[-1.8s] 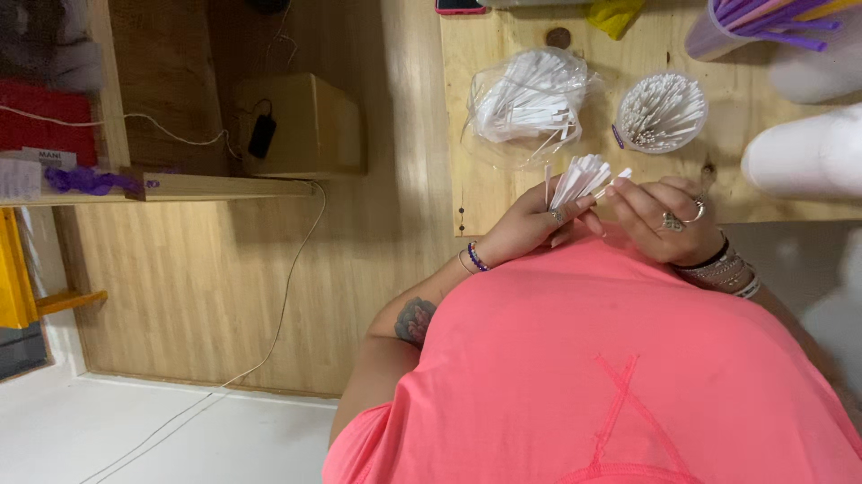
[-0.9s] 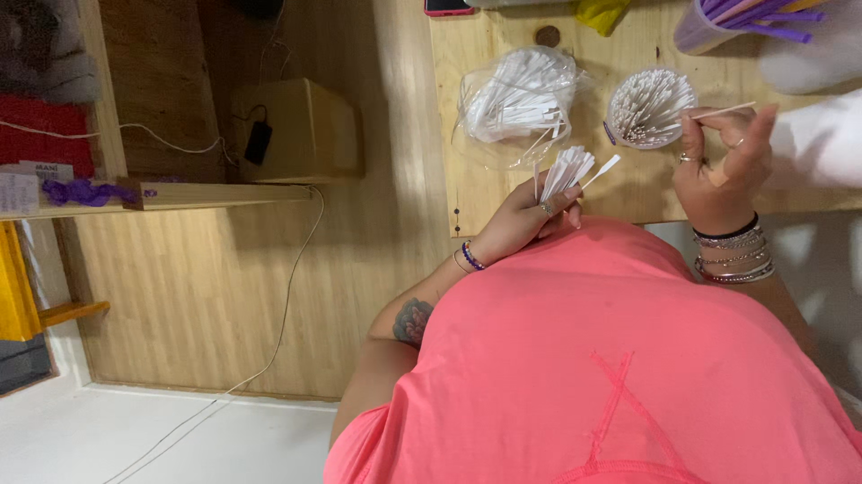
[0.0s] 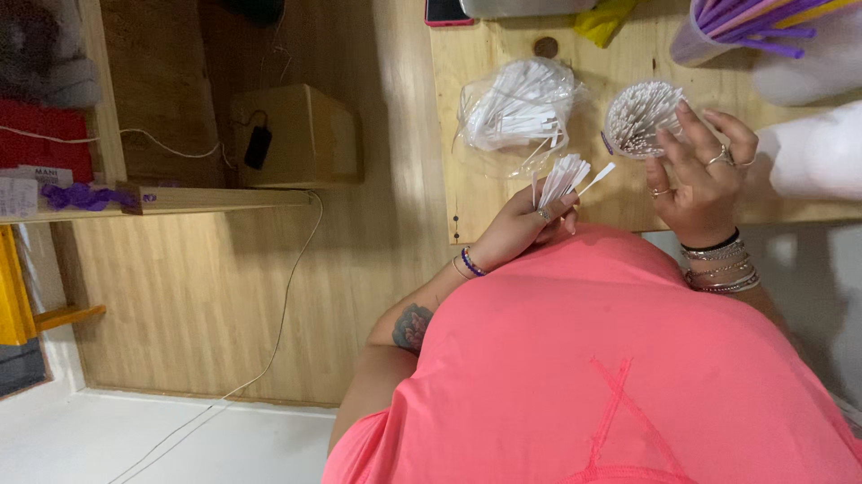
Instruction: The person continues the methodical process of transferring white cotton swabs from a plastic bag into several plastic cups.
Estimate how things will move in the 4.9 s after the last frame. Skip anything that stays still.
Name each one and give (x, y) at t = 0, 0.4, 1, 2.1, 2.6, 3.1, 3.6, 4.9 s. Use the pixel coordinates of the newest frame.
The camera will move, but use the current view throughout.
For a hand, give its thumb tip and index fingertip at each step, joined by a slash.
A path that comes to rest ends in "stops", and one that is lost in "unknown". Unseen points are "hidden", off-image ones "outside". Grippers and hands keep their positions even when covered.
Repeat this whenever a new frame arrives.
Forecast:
bunch of white swab sticks: (560, 183) (571, 181) (564, 184) (574, 193) (567, 186) (567, 181) (576, 183) (547, 146)
white swab stick: (595, 180) (613, 180) (710, 128) hidden hidden hidden hidden hidden
white swab stick: hidden hidden hidden (602, 191) (716, 141) (678, 122) hidden hidden
left hand: (574, 194)/(569, 228) (584, 200)/(584, 201) (575, 198)/(571, 204) (589, 210)/(592, 219) (577, 200)/(571, 209) (577, 194)/(571, 205) (580, 195)/(594, 206) (584, 154)/(582, 175)
right hand: (651, 155)/(658, 133) (598, 203)/(587, 190) (686, 133)/(754, 102) (596, 222)/(602, 198) (681, 140)/(792, 123) (675, 127)/(676, 118) (656, 170)/(685, 119) (696, 136)/(704, 121)

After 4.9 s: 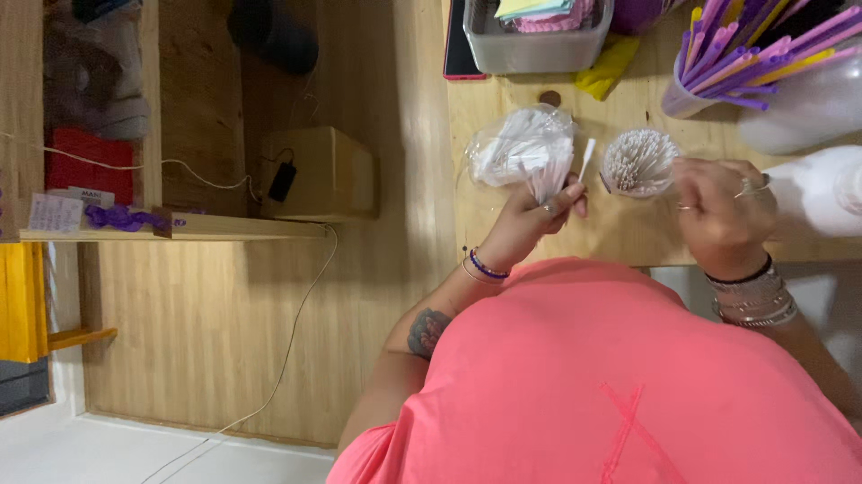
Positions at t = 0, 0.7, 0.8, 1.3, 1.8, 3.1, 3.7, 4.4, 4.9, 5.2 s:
bunch of white swab sticks: (547, 181) (561, 171) (563, 175) (592, 208) (581, 221) (587, 210) (562, 196) (576, 187) (569, 196) (570, 203)
white swab stick: (677, 168) (657, 163) hidden hidden hidden hidden hidden hidden hidden hidden
white swab stick: (585, 164) (595, 163) (594, 171) (614, 204) (689, 167) hidden hidden hidden hidden hidden
white swab stick: hidden hidden hidden hidden hidden (615, 218) (696, 176) hidden hidden hidden
left hand: (580, 189)/(579, 208) (589, 185)/(589, 197) (590, 189)/(590, 200) (618, 224)/(614, 245) (590, 238)/(592, 255) (587, 230)/(604, 246) (565, 211)/(556, 236) (578, 202)/(571, 226) (572, 211)/(555, 231) (572, 218)/(549, 237)
right hand: (682, 177)/(688, 164) (666, 178)/(653, 166) (646, 190)/(649, 167) (635, 225)/(624, 206) (674, 167)/(697, 159) (636, 218)/(628, 211) (676, 171)/(718, 171) (657, 185)/(656, 166) (634, 203)/(643, 162) (622, 201)/(635, 171)

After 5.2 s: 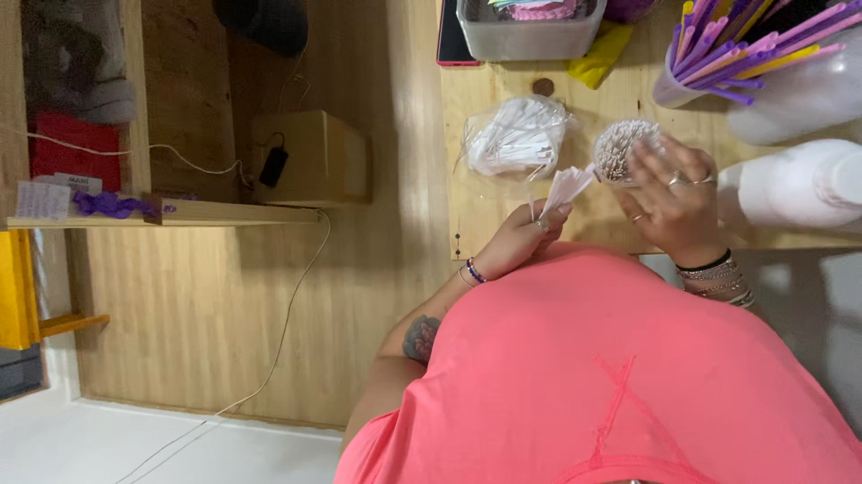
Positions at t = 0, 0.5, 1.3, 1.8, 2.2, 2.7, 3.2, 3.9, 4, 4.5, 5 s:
bunch of white swab sticks: (564, 192) (568, 192) (569, 202) (563, 199) (558, 196) (568, 204) (575, 215) (560, 204) stops
white swab stick: hidden hidden (536, 218) (561, 220) (583, 223) (582, 226) (622, 193) (684, 144) (684, 140) (654, 137) hidden
left hand: (566, 207)/(543, 226) (571, 208)/(546, 227) (576, 222)/(582, 242) (573, 245)/(591, 246) (565, 219)/(558, 244) (578, 221)/(560, 246) (587, 238)/(571, 256) (570, 218)/(545, 240) (571, 218)/(546, 241) (569, 217)/(549, 240) (566, 213)/(546, 238)
right hand: (615, 191)/(628, 161) (606, 191)/(625, 148) (600, 227)/(591, 217) (578, 245)/(572, 223) (626, 226)/(626, 224) (624, 209)/(610, 209) (600, 233)/(597, 218) (661, 148)/(738, 123) (659, 148)/(711, 117) (657, 143)/(661, 128) (629, 184)/(633, 144)

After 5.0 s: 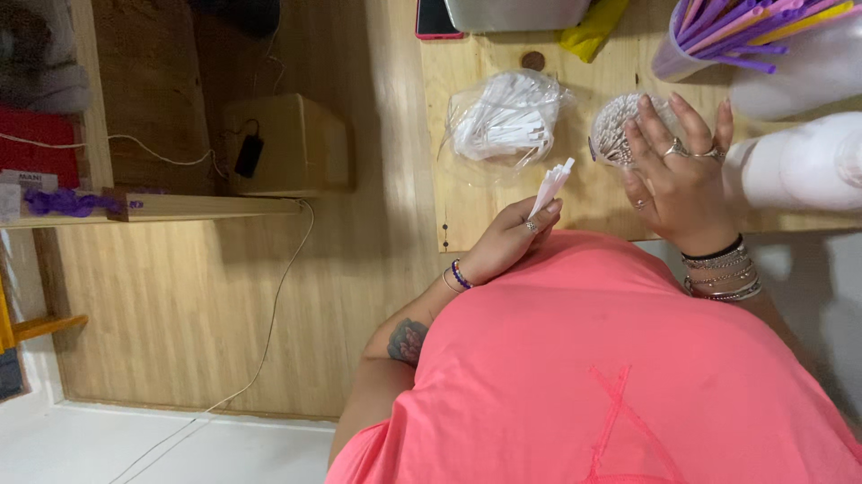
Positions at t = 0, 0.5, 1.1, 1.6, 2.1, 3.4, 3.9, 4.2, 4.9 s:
bunch of white swab sticks: (550, 190) (555, 190) (559, 190) (567, 195) (576, 207) (557, 189) (567, 200) stops
white swab stick: hidden hidden hidden (597, 188) (596, 219) hidden hidden hidden hidden
left hand: (557, 202)/(536, 229) (561, 206)/(539, 233) (559, 205)/(542, 232) (569, 211)/(584, 229) (570, 222)/(579, 233) (555, 207)/(560, 226) (572, 215)/(585, 233) (569, 211)/(580, 231) (574, 216)/(580, 229)
right hand: (624, 169)/(627, 124) (617, 171)/(647, 121) (638, 165)/(670, 112) (596, 192)/(597, 189) (642, 211)/(617, 214) (638, 154)/(635, 131) (611, 197)/(622, 183) (603, 199)/(603, 186) (604, 202)/(621, 195)

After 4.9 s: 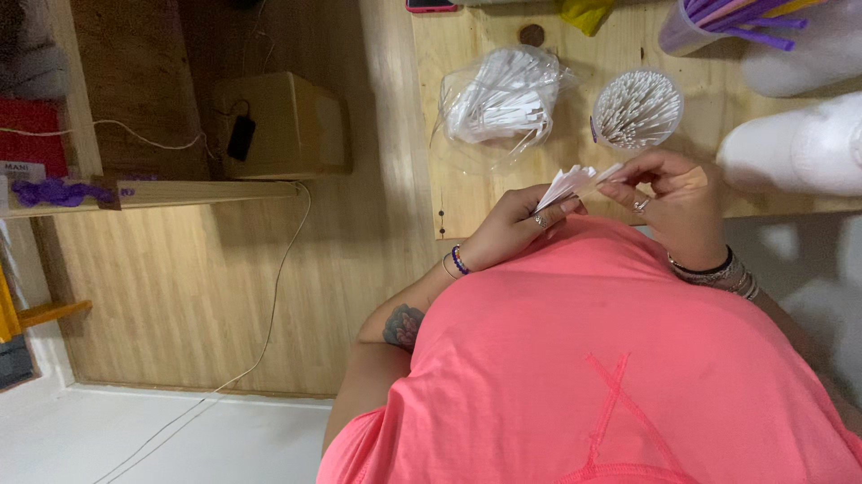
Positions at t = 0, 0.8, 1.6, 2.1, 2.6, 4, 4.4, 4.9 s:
bunch of white swab sticks: (564, 186) (561, 189) (555, 177) (534, 167) (539, 160) (519, 181) (518, 182) (512, 173)
white swab stick: (605, 176) (640, 180) (601, 229) (683, 100) (647, 128) hidden hidden hidden
white swab stick: hidden (599, 174) (580, 162) (572, 152) (574, 150) (550, 164) (550, 167) (545, 159)
left hand: (572, 202)/(578, 216) (563, 205)/(571, 213) (558, 193)/(572, 200) (538, 180)/(544, 201) (544, 175)/(547, 196) (531, 200)/(542, 215) (528, 208)/(539, 215) (521, 198)/(530, 208)
right hand: (604, 185)/(621, 178) (666, 177)/(689, 180) (644, 226)/(632, 223) (666, 128)/(742, 73) (647, 128)/(652, 118) (659, 105)/(670, 113) (632, 108)/(652, 114) (607, 154)/(634, 93)

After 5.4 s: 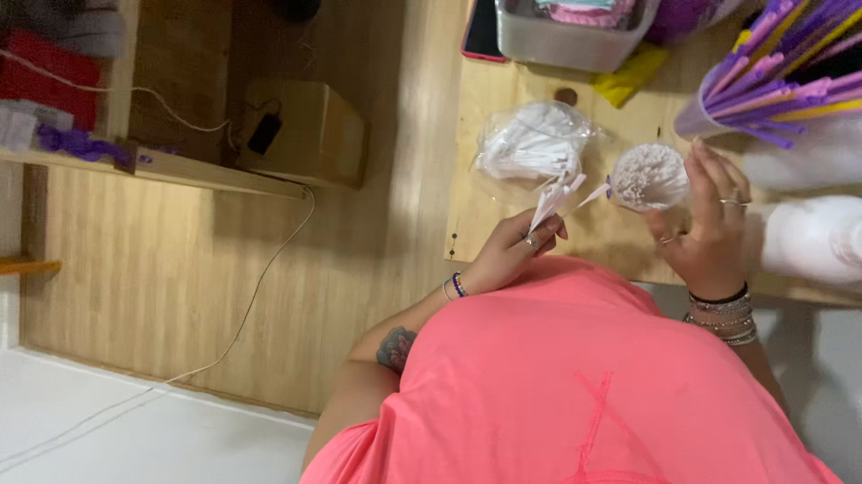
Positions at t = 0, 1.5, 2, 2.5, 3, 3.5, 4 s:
bunch of white swab sticks: (552, 202) (575, 195) (570, 194) (569, 197) (566, 196) (590, 238) (578, 251)
white swab stick: (589, 199) (683, 183) (666, 171) hidden hidden hidden hidden
white swab stick: hidden hidden (598, 181) (598, 183) (593, 183) (631, 230) (622, 234)
left hand: (553, 222)/(560, 239) (582, 212)/(582, 233) (574, 209)/(576, 230) (577, 209)/(575, 229) (572, 214)/(573, 235) (600, 253)/(596, 268) (597, 260)/(593, 281)
right hand: (648, 213)/(684, 163) (688, 185)/(717, 177) (661, 182)/(664, 167) (636, 236)/(668, 192) (631, 243)/(645, 190) (624, 258)/(618, 246) (634, 246)/(617, 237)

